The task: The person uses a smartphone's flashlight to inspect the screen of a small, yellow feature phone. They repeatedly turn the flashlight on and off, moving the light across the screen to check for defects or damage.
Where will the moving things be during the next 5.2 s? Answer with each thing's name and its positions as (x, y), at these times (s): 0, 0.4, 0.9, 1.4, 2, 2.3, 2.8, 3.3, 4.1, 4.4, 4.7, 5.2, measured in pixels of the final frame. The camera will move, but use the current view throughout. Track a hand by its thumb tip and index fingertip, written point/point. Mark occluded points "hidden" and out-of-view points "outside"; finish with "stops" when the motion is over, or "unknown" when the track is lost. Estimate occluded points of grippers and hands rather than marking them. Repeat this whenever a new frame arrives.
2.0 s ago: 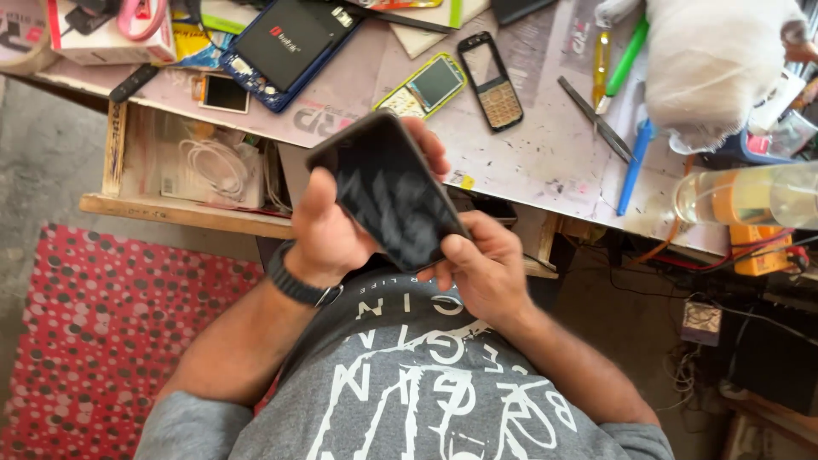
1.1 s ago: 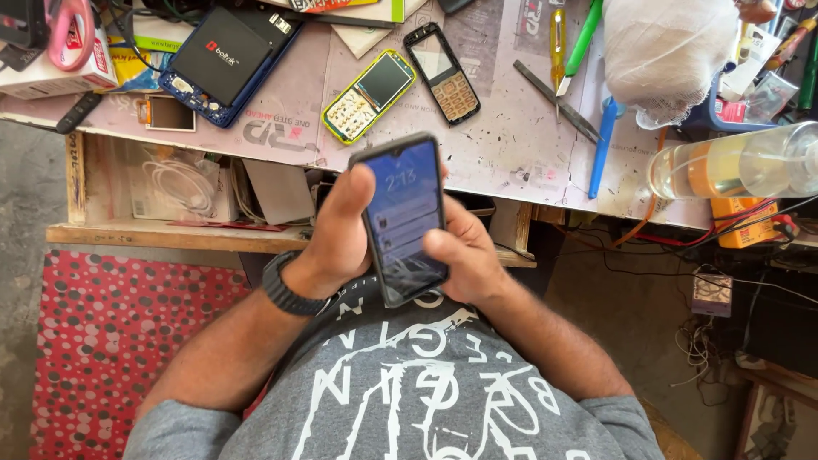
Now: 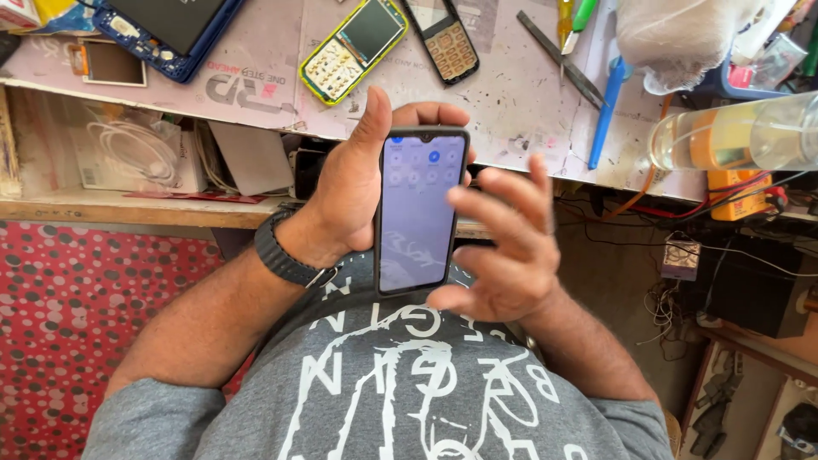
smartphone with mountain-print case: (419, 211) (416, 200) (410, 193) (407, 188) (426, 163) (487, 157) (567, 144) (561, 161) (556, 96) (551, 107) (508, 112) (541, 149)
yellow feature phone: (354, 49) (354, 49) (354, 49) (354, 49) (354, 49) (354, 49) (354, 49) (358, 37) (330, 48) (362, 93) (364, 106) (361, 145)
left hand: (363, 90)/(461, 117) (351, 78)/(458, 103) (342, 75)/(449, 93) (336, 69)/(447, 89) (318, 71)/(456, 56) (393, 97)/(467, 67) (374, 90)/outside (364, 72)/(331, 31) (303, 32)/(349, 50) (342, 72)/(386, 89) (375, 128)/(401, 98) (373, 182)/(388, 67)
right hand: (422, 306)/(454, 254) (425, 293)/(450, 191) (415, 305)/(436, 204) (413, 282)/(493, 184) (411, 237)/(479, 166) (544, 238)/(451, 179) (624, 209)/(536, 155) (614, 231)/(534, 170) (599, 171)/(552, 138) (590, 191)/(545, 144) (555, 187)/(525, 134) (591, 217)/(551, 170)

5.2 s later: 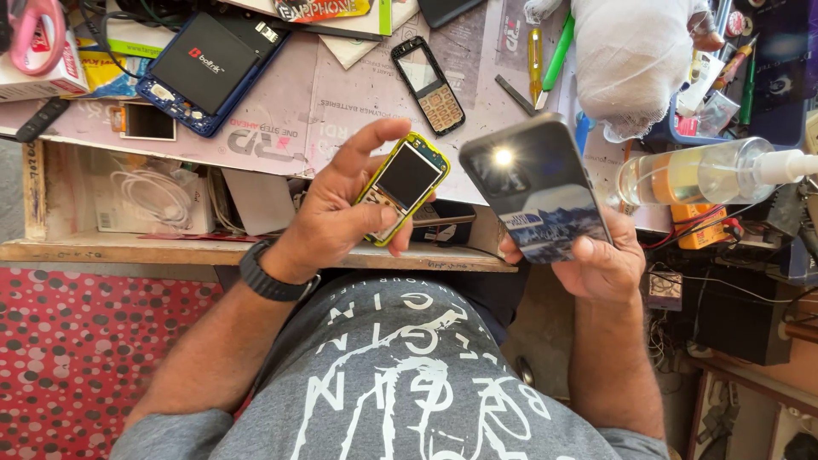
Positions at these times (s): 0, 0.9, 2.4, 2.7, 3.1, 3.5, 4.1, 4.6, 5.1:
smartphone with mountain-print case: (537, 189) (591, 229) (551, 162) (545, 164) (543, 165) (539, 169) (534, 162) (528, 169) (508, 134)
yellow feature phone: (400, 189) (401, 253) (412, 220) (407, 221) (405, 220) (408, 224) (413, 236) (421, 245) (434, 215)
left hand: (393, 221)/(406, 124) (406, 251)/(432, 193) (388, 241)/(420, 188) (393, 240)/(420, 187) (385, 241)/(416, 192) (388, 252)/(414, 195) (392, 242)/(420, 200) (397, 243)/(415, 215) (401, 187)/(429, 188)
right hand: (585, 247)/(546, 207) (665, 291)/(630, 238) (595, 146)/(554, 145) (579, 144)/(537, 140) (579, 146)/(542, 143) (585, 152)/(550, 147) (576, 145)/(551, 127) (558, 144)/(539, 140) (530, 95)/(523, 105)

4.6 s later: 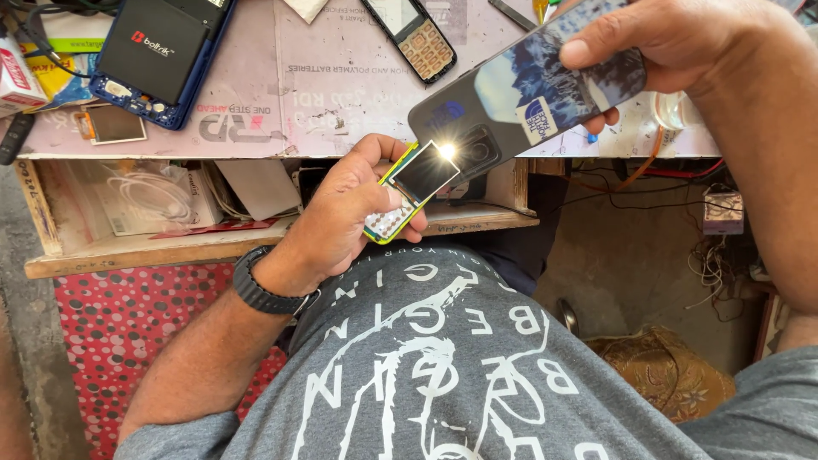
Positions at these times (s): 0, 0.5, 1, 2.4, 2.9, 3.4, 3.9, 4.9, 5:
smartphone with mountain-print case: (530, 92) (502, 54) (488, 37) outside outside outside outside (287, 40) (282, 30)
yellow feature phone: (409, 190) (405, 174) (408, 163) (437, 153) (434, 150) (430, 148) (405, 131) (327, 149) (324, 153)
wooden drawer: (275, 215) (275, 215) (275, 215) (275, 215) (275, 215) (275, 215) (275, 215) (291, 240) (291, 239)
left hand: (397, 192)/(415, 161) (390, 132)/(424, 129) (372, 85)/(441, 112) (369, 45)/(482, 80) (363, 30)/(480, 56) (359, 21)/(474, 40) outside/(438, 7) (190, 44)/(333, 37) (195, 52)/(336, 36)
right hand: (560, 57)/(541, 56) (521, 2)/(517, 16) outside/(477, 7) outside outside outside unknown

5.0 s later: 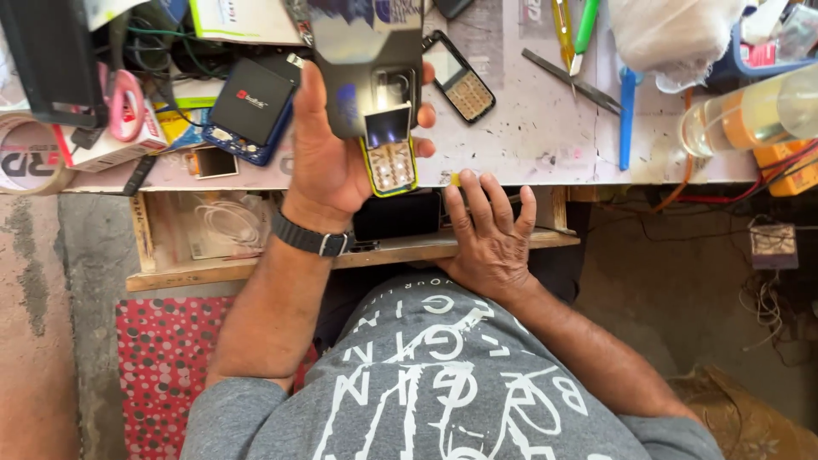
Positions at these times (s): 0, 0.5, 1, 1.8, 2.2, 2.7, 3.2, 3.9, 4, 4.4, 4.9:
smartphone with mountain-print case: (364, 45) (367, 96) (414, 11) (462, 2) (447, 21) (431, 9) (437, 9) (435, 39) (436, 44) stops
yellow feature phone: (390, 149) (380, 176) (409, 128) (476, 131) (467, 138) (467, 122) (476, 122) (472, 128) (471, 135) (475, 144) (476, 148)
wooden drawer: (351, 234) (346, 240) (330, 209) (337, 187) stops
left hand: (297, 61)/(406, 51) (285, 66)/(402, 82) outside/(444, 12) (403, 37)/(485, 31) (396, 58)/(473, 45) (387, 49)/(464, 28) (397, 51)/(470, 22) (371, 55)/(461, 27) (371, 56)/(463, 29) (375, 65)/(466, 36) (373, 68)/(471, 43)
right hand: (419, 248)/(451, 183) (417, 249)/(452, 185) (414, 201)/(441, 168) (480, 171)/(496, 130) (477, 123)/(497, 86) (465, 146)/(513, 81) (469, 163)/(495, 93) (485, 171)/(498, 129) (501, 157)/(491, 137) (498, 155)/(490, 157) (494, 156)/(488, 154)

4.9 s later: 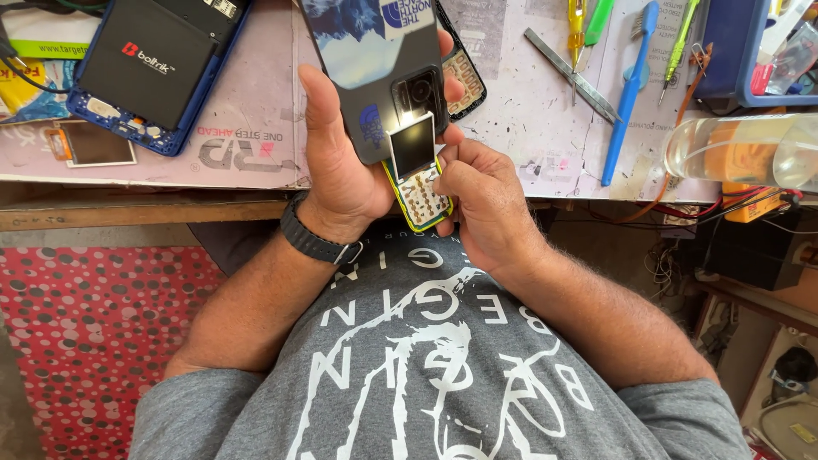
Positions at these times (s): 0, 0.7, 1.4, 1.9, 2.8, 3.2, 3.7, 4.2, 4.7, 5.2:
smartphone with mountain-print case: (380, 61) (370, 47) (390, 56) (390, 53) (369, 34) (374, 39) (388, 66) outside outside outside
yellow feature phone: (419, 176) (410, 169) (422, 164) (425, 161) (416, 161) (416, 160) (424, 154) (404, 124) (368, 80) (363, 77)
left hand: (294, 82)/(424, 51) (287, 72)/(418, 45) (293, 63)/(430, 41) (302, 69)/(434, 29) (289, 67)/(423, 37) (280, 55)/(422, 37) (283, 59)/(419, 46) (250, 27)/outside (183, 1)/outside (174, 10)/outside
right hand: (440, 177)/(433, 174) (437, 183)/(419, 174) (434, 179)/(408, 161) (425, 178)/(410, 160) (416, 178)/(399, 157) (445, 173)/(405, 156) (444, 207)/(411, 145) (431, 163)/(402, 136) (401, 116)/(373, 96) (402, 120)/(370, 97)

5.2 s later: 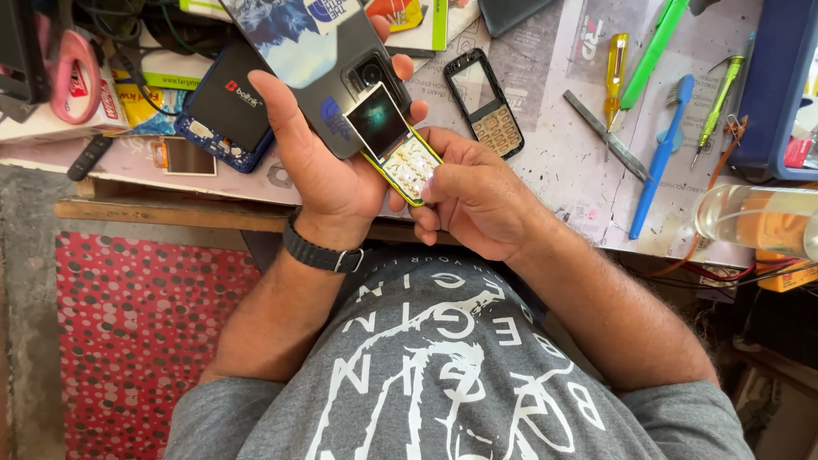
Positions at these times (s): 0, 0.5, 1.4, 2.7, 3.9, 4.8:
smartphone with mountain-print case: (320, 54) (325, 65) (315, 57) (295, 32) (314, 59) (290, 37)
right hand: (426, 184)/(400, 160) (421, 194)/(398, 157) (415, 192)/(397, 159) (408, 185)/(386, 154) (410, 184)/(393, 155) (402, 181)/(383, 152)

